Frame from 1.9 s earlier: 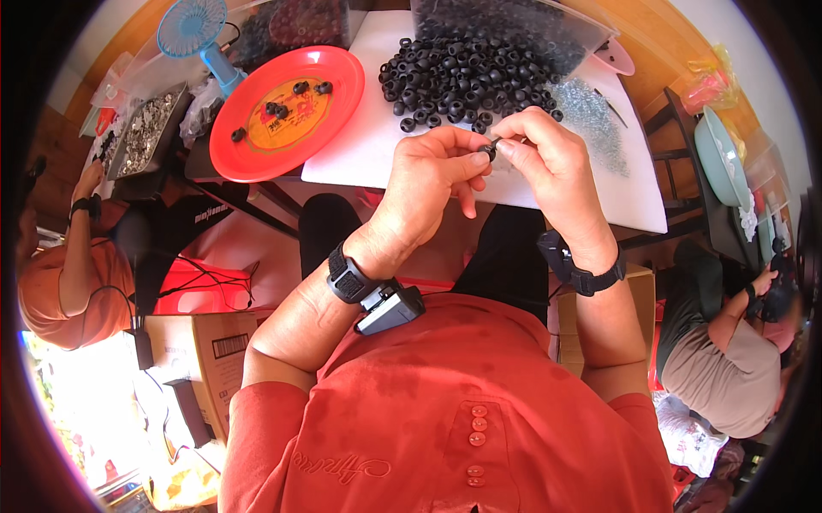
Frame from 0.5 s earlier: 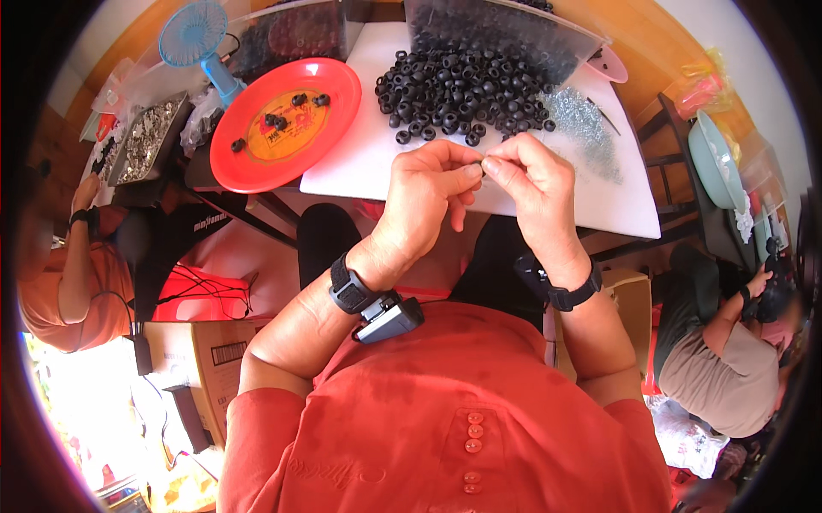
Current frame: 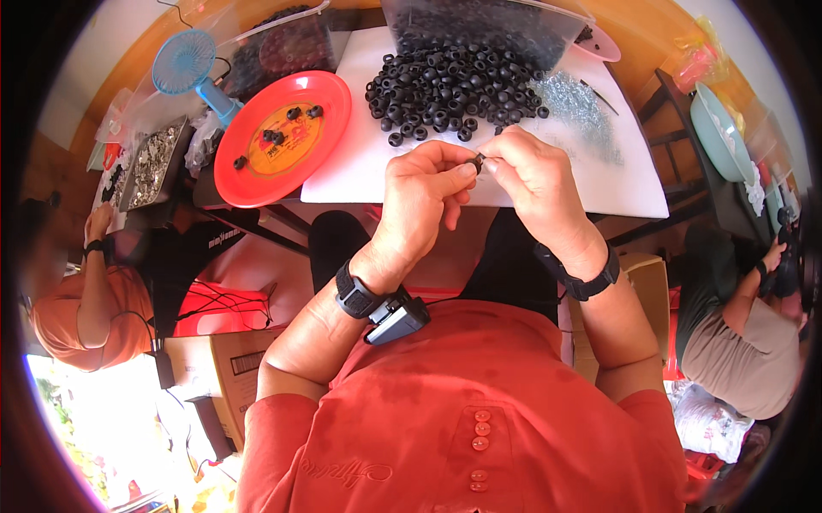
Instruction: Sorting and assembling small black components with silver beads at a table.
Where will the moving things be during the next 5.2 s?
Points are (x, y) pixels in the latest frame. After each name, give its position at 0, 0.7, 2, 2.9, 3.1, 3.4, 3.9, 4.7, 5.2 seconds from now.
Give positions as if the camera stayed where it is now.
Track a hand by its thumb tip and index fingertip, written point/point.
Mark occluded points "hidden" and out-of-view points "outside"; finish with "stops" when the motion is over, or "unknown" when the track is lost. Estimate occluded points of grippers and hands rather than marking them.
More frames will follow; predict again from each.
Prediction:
black hollow bead: (477, 163) (473, 165) (298, 122) (282, 142) stops
left hand: (471, 163)/(473, 159) (467, 166)/(470, 163) (311, 129)/(304, 116) (469, 173)/(482, 159) (471, 166)/(482, 153) (480, 170)/(482, 156) (486, 177)/(488, 157) (484, 177)/(484, 166) (487, 174)/(486, 164)
right hand: (494, 162)/(494, 156) (486, 176)/(491, 169) (550, 137)/(546, 132) (528, 140)/(524, 139) (515, 151)/(514, 141) (499, 158)/(499, 151) (499, 162)/(500, 155) (499, 167)/(497, 156) (531, 128)/(534, 128)

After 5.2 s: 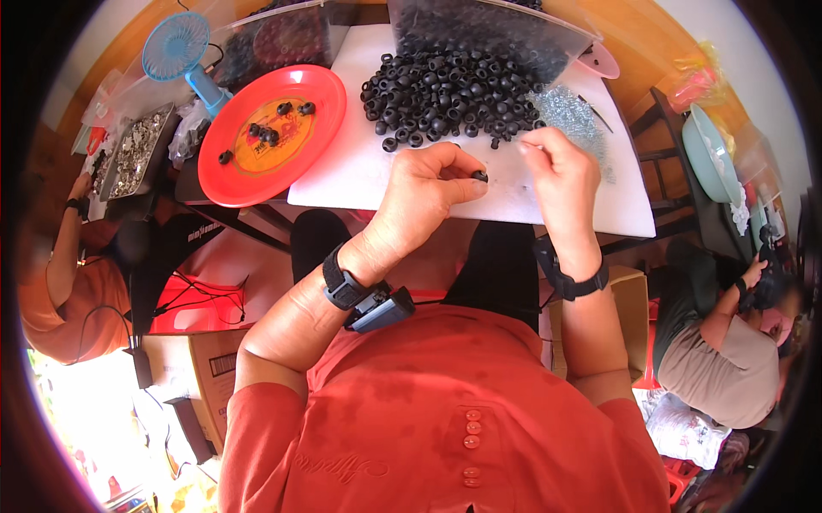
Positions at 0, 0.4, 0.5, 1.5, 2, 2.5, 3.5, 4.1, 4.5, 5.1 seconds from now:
black hollow bead: (479, 177) (476, 172) (473, 170) (456, 151) (463, 153) (463, 157) (461, 156) (464, 154) (463, 155) (460, 160)
small black ring insert: hidden hidden hidden (477, 142) (480, 146) (483, 149) (476, 147) (475, 140) (467, 145) (463, 152)
left hand: (481, 185)/(480, 174) (476, 177)/(480, 167) (474, 175)/(479, 163) (446, 148)/(458, 141) (455, 153)/(462, 144) (457, 163)/(467, 147) (456, 159)/(464, 147) (459, 157)/(464, 149) (458, 156)/(463, 150) (458, 160)/(461, 155)
right hand: (528, 141)/(531, 141) (495, 146)/(506, 146) (495, 146)/(505, 145) (489, 145)/(493, 144) (482, 146)/(486, 145) (493, 146)/(496, 147) (482, 149)/(488, 148) (479, 141)/(482, 140) (470, 143)/(469, 142) (471, 154)/(473, 149)

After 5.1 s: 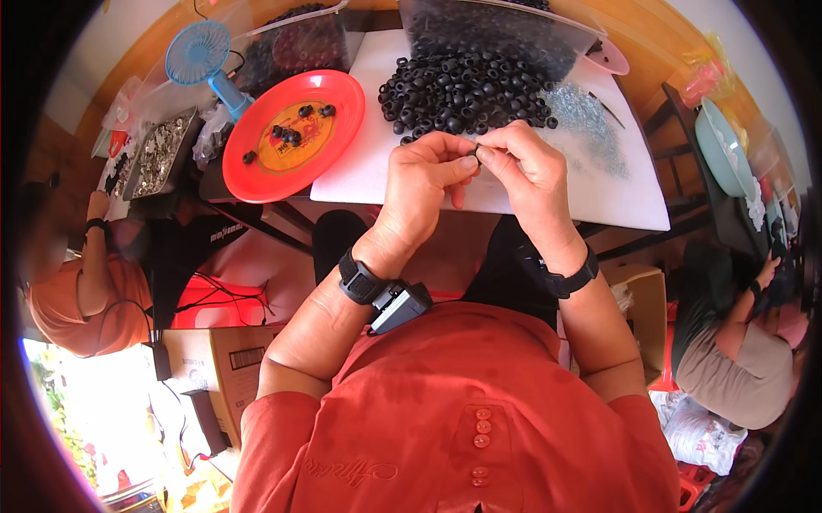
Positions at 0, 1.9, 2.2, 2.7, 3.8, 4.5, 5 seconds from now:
black hollow bead: (474, 156) (486, 173) (492, 174) (493, 175) hidden (315, 116) (315, 116)
left hand: (471, 157)/(474, 153) (479, 163)/(481, 181) (488, 168)/(488, 184) (487, 169)/(487, 186) (475, 178)/(481, 188) (260, 125)/(259, 126) (218, 101)/(209, 91)
right hand: (484, 150)/(485, 145) (475, 175)/(495, 170) (474, 177)/(494, 174) (471, 180)/(493, 179) (469, 188)/(485, 185) (477, 187)/(483, 175) (480, 187)/(484, 180)

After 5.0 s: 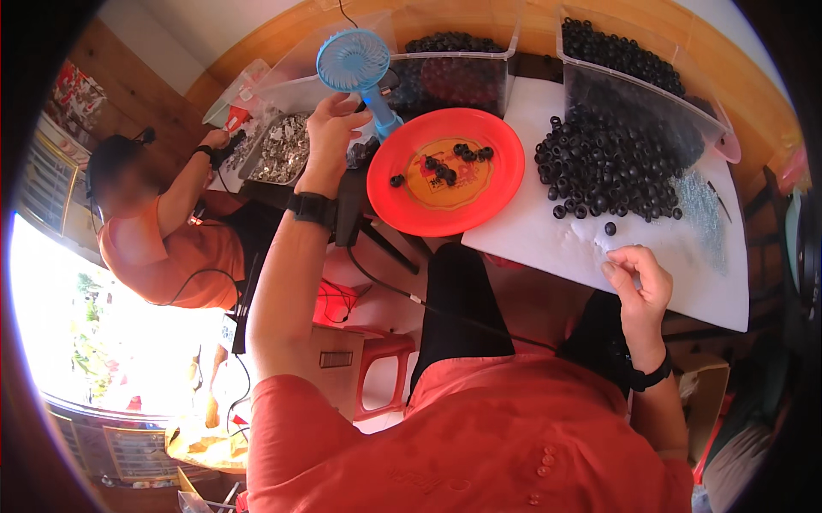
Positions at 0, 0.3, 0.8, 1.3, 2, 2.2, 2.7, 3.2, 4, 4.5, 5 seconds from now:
left hand: (367, 111)/(354, 97) (377, 107)/(369, 91) (373, 100)/(370, 88) (373, 100)/(368, 89) (372, 102)/(369, 88) (372, 101)/(368, 89) (374, 106)/(369, 88) (372, 110)/(370, 92) (377, 107)/(374, 93) (381, 107)/(383, 90) (377, 101)/(373, 81)

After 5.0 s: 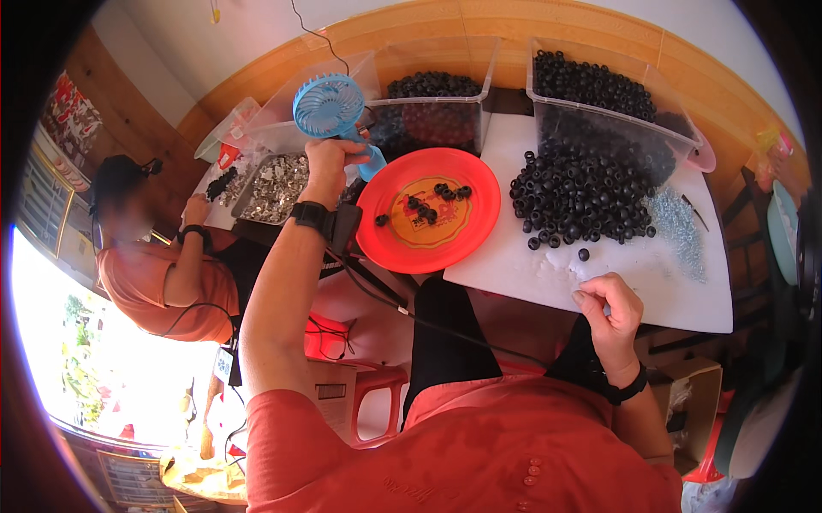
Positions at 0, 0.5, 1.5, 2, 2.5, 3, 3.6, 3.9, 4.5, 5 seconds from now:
blue handheld fan: (339, 121) (339, 124) (315, 17) (384, 18) (386, 29) (381, 32) (381, 32) (381, 32) (376, 36) (381, 40)
left hand: (359, 143)/(355, 123) (359, 145)/(355, 126) (337, 48)/(339, 39) (388, 42)/(384, 38) (388, 51)/(384, 49) (374, 53)/(371, 56) (358, 85)/(364, 90) (346, 87)/(349, 88) (367, 38)/(361, 46) (387, 21)/(392, 29)
right hand: (580, 292)/(587, 292) (580, 291)/(587, 291) (579, 297)/(585, 295) (578, 320)/(587, 313) (577, 324)/(588, 311) (577, 319)/(588, 310) (577, 306)/(585, 303) (578, 304)/(585, 303) (586, 320)/(591, 307) (582, 317)/(589, 305)

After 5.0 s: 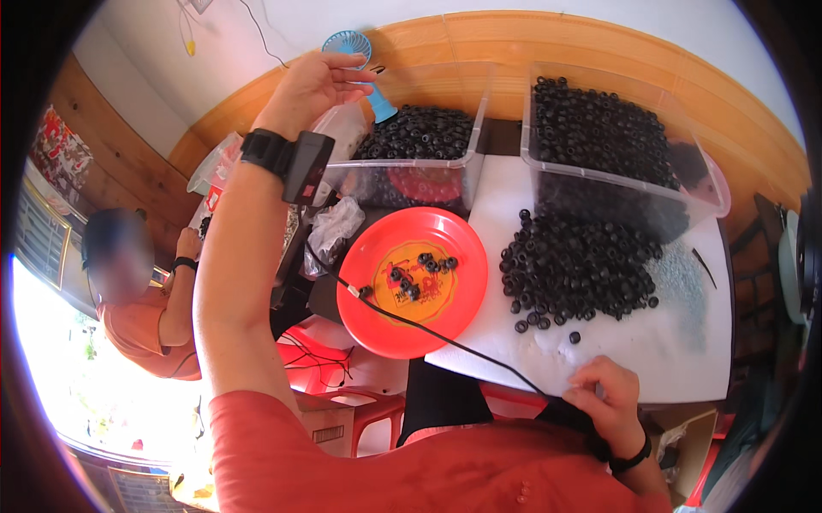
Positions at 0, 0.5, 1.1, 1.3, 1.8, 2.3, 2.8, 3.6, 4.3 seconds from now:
black hollow bead: (574, 337) (574, 337) (573, 340) (573, 341) (573, 344) (584, 345) (573, 349) (587, 372) (639, 381)
left hand: (355, 57)/(365, 63) (178, 127)/(237, 100) (556, 328)/(573, 320) (560, 330)/(569, 326) (581, 349)/(578, 340) (578, 346)/(583, 339) (570, 352)/(576, 339) (582, 365)/(593, 354) (627, 367)/(641, 358)
right hand: (567, 394)/(575, 383) (569, 374)/(576, 366) (646, 368)/(653, 367) (663, 364)/(669, 366) (638, 318)/(630, 311) (638, 315)/(631, 313) (609, 352)/(611, 353) (604, 377)/(605, 380) (653, 390)/(656, 391)

